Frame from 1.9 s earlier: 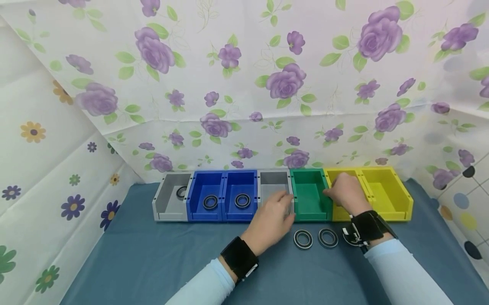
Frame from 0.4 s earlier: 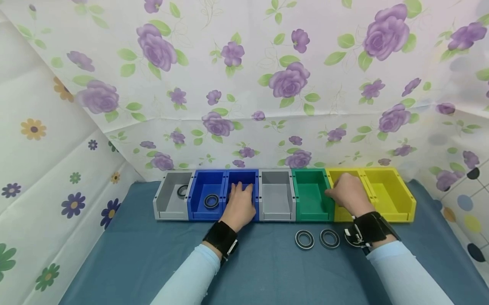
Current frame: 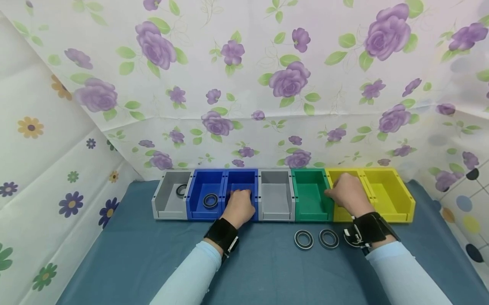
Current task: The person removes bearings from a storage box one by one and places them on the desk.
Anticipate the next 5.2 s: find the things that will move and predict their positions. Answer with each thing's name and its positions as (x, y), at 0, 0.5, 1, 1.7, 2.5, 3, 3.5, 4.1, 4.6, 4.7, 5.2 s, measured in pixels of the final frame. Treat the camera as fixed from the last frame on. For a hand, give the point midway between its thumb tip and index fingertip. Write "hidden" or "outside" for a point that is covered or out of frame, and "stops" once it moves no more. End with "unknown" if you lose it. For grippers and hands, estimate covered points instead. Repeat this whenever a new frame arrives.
black and silver ring bearing: hidden hidden hidden (246, 196) (241, 186) (248, 188) (252, 197) (262, 216) (271, 231) (272, 233) (276, 240)
left hand: (248, 196) (247, 198) (247, 199) (247, 193) (244, 183) (252, 185) (255, 194) (264, 213) (272, 228) (273, 231) (276, 238)

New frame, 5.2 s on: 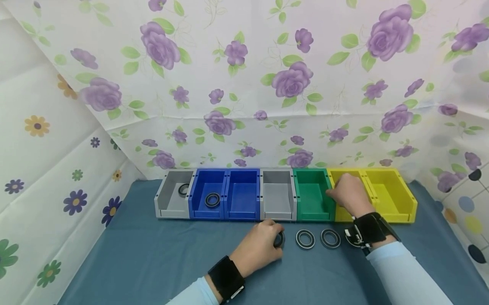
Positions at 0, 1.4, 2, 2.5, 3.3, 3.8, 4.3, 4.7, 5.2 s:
left hand: (278, 238) (279, 242) (279, 243) (274, 216) (225, 179) (215, 185) (217, 191) (217, 194) (217, 197)

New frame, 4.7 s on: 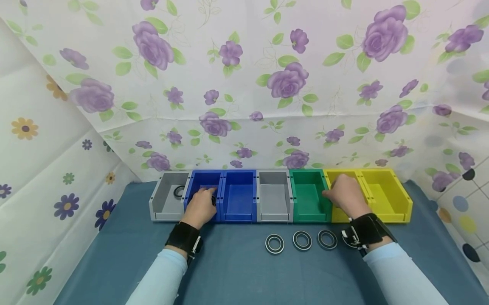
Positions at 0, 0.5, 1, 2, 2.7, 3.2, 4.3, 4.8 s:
black and silver ring bearing: (211, 200) (211, 200) (212, 201) (202, 192) (220, 201) (227, 208) (244, 235) (247, 244)
left hand: (213, 195) (213, 199) (212, 202) (207, 189) (224, 196) (231, 204) (246, 233) (247, 243)

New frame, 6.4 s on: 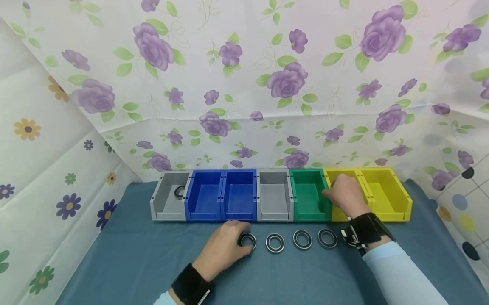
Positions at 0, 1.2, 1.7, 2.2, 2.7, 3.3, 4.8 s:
left hand: (248, 233) (179, 182) (179, 189) (181, 193) (184, 192) (183, 194) (182, 184)

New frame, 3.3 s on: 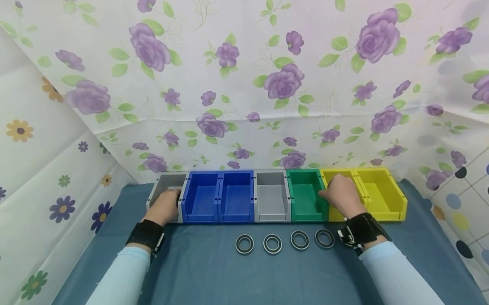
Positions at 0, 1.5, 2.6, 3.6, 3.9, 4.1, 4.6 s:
black and silver ring bearing: hidden (173, 191) (202, 212) (210, 234) (212, 240) (213, 243) (218, 245)
left hand: (180, 196) (179, 185) (210, 208) (217, 230) (219, 235) (220, 238) (223, 241)

